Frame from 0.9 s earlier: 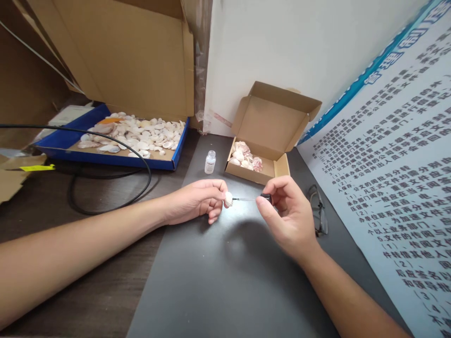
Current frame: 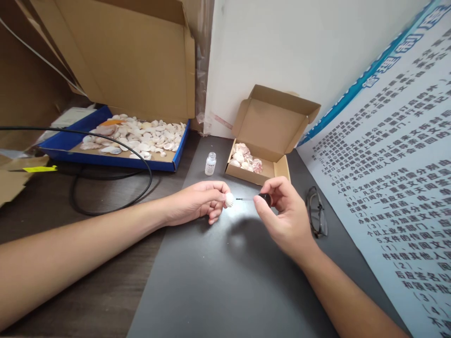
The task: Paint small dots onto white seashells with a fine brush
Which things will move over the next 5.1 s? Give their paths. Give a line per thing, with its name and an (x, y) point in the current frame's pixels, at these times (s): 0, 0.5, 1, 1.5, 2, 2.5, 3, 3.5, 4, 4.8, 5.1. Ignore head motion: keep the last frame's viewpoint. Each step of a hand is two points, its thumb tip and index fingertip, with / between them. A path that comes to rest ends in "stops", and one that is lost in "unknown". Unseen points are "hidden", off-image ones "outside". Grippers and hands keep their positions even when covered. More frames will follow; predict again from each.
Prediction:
fine brush with black cap handle: (254, 199) (252, 201) (253, 201) (251, 205) (252, 203) (254, 201) (252, 202) (254, 200) (252, 198) (249, 205) (245, 211)
right hand: (255, 199)/(265, 198) (256, 200)/(265, 198) (256, 200)/(266, 199) (254, 204)/(263, 203) (254, 201)/(264, 201) (256, 200)/(264, 201) (256, 200)/(264, 199) (258, 197)/(265, 197) (254, 198)/(262, 198) (252, 204)/(257, 204) (247, 208)/(254, 209)

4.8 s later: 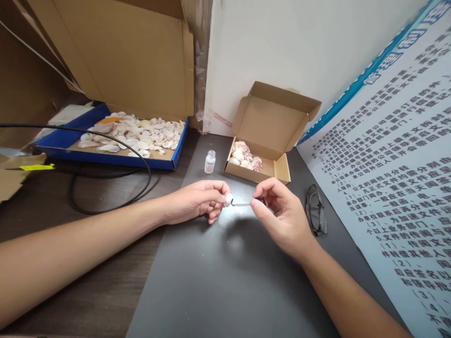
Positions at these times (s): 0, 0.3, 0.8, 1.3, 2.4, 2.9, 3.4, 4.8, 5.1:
right hand: (251, 202)/(256, 202) (247, 206)/(253, 208) (256, 193)/(261, 195) (245, 208)/(251, 209) (256, 195)/(262, 197) (246, 207)/(254, 207) (254, 198)/(261, 199) stops

